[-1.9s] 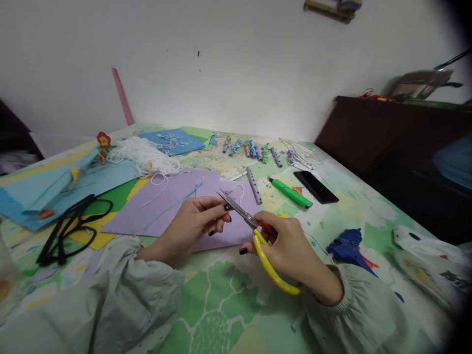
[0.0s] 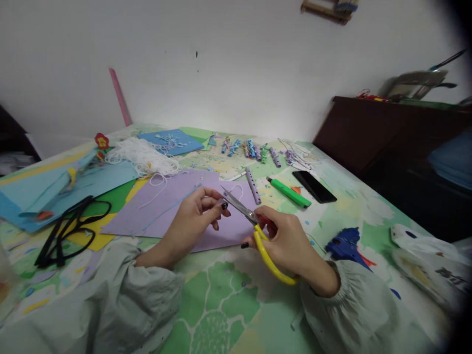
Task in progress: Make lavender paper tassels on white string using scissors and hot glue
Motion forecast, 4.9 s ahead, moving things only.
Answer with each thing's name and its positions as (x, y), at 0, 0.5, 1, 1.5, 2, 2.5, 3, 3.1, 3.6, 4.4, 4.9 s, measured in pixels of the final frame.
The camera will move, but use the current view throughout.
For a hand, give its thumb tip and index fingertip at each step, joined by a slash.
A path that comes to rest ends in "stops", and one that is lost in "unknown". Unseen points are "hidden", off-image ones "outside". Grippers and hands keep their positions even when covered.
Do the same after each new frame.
small lavender paper piece: (225, 201) (225, 205) (226, 207) (226, 209) (224, 210) (221, 211) (219, 213) (219, 213) (222, 208) stops
left hand: (231, 204)/(221, 199) (229, 210)/(228, 204) (233, 214)/(235, 211) (232, 213)/(233, 214) (224, 218)/(229, 217) (221, 219)/(226, 221) (219, 220)/(222, 225) (219, 220)/(222, 225) (223, 213)/(225, 214) (229, 210)/(227, 200) (232, 210)/(223, 202)

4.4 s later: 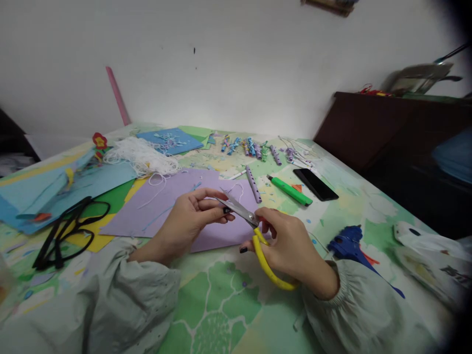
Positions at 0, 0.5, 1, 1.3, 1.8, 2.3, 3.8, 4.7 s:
left hand: (229, 210)/(227, 199) (232, 209)/(223, 202) (228, 212)/(221, 201) (224, 215)/(222, 194) (222, 216)/(222, 197) (224, 213)/(219, 199) (228, 211)/(221, 200) (228, 212)/(219, 197)
right hand: (249, 239)/(254, 224) (248, 238)/(253, 225) (249, 240)/(256, 233) (248, 242)/(254, 232) (246, 242)/(254, 233) (249, 237)/(255, 229) (247, 242)/(254, 232) (249, 242)/(256, 235)

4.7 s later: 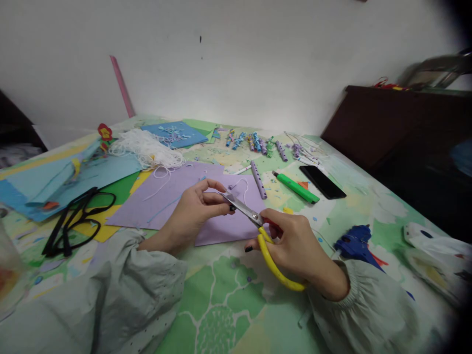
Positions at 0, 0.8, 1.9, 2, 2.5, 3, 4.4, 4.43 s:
left hand: (235, 207)/(225, 192) (234, 206)/(222, 190) (229, 200)/(214, 185) (228, 201)/(212, 184) (227, 200)/(211, 184) (228, 200)/(215, 186) (236, 201)/(230, 204) (235, 201)/(230, 204)
right hand: (254, 238)/(261, 231) (255, 239)/(262, 230) (256, 240)/(265, 231) (257, 240)/(264, 231) (257, 241)/(264, 231) (254, 245)/(270, 241) (251, 258)/(270, 243) (251, 258)/(270, 243)

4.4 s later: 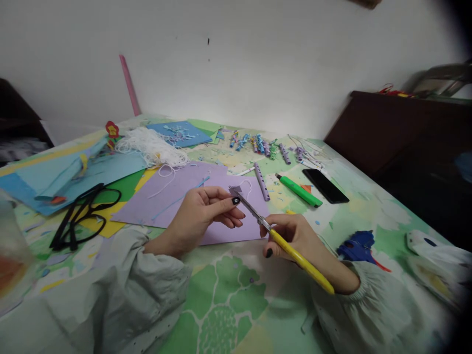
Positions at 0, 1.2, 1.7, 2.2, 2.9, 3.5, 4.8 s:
small lavender paper piece: (235, 192) (238, 195) (238, 198) (236, 199) (234, 198) (240, 201) (235, 201)
right hand: (256, 258)/(275, 245) (255, 250)/(268, 243) (255, 250)/(271, 244) (256, 249)/(276, 245) (259, 245)/(274, 241) (257, 244)/(267, 235) (261, 241)/(269, 230)

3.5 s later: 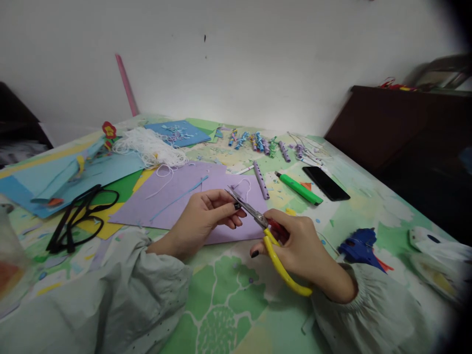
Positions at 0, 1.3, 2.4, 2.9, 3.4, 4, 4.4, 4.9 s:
scissors with yellow and red handles: (267, 227) (269, 226) (269, 227) (269, 227) (274, 216) (264, 215) (268, 215) (268, 215)
small lavender paper piece: (237, 201) (232, 201) (230, 200) (229, 200) (232, 198) (244, 213) (245, 228) (247, 229)
left hand: (242, 206)/(240, 208) (237, 206)/(233, 204) (231, 206)/(232, 204) (232, 205)/(231, 204) (233, 201)/(234, 199) (247, 211)/(243, 212) (251, 224)/(249, 229) (255, 226)/(251, 232)
right hand: (256, 244)/(265, 234) (260, 241)/(268, 229) (259, 241)/(269, 233) (260, 242)/(269, 233) (268, 225)/(273, 217) (271, 214)/(263, 211) (251, 220)/(252, 229) (249, 218)/(252, 229)

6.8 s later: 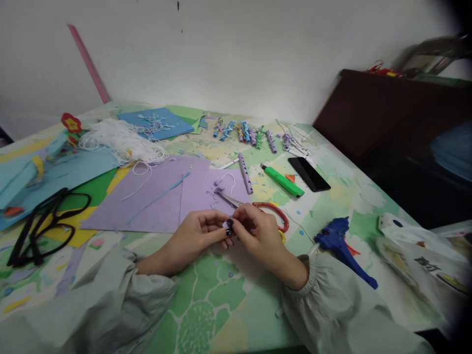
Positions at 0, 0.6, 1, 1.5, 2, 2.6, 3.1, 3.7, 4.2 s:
scissors with yellow and red handles: (251, 210) (251, 210) (251, 210) (247, 210) (248, 209) (250, 210) (258, 199) (252, 213) (251, 214)
small lavender paper piece: (229, 227) (230, 224) (227, 223) (196, 201) hidden hidden hidden hidden hidden
small lavender paper piece: (218, 183) (218, 183) (218, 183) (218, 183) (218, 183) (221, 183) (223, 191) (229, 193) (232, 195)
left hand: (236, 232)/(233, 226) (233, 225)/(228, 232) (228, 219)/(227, 231) (189, 195)/(187, 195) (219, 192)/(224, 195) (226, 182)/(226, 183) (231, 197)/(228, 198) (234, 197)/(238, 202) (237, 200)/(240, 204)
right hand: (233, 221)/(233, 222) (232, 219)/(236, 222) (232, 221)/(235, 221) (255, 221)/(258, 211) (255, 221)/(261, 212) (260, 233)/(257, 212) (245, 232)/(250, 196) (241, 236)/(252, 219) (243, 235)/(252, 220)

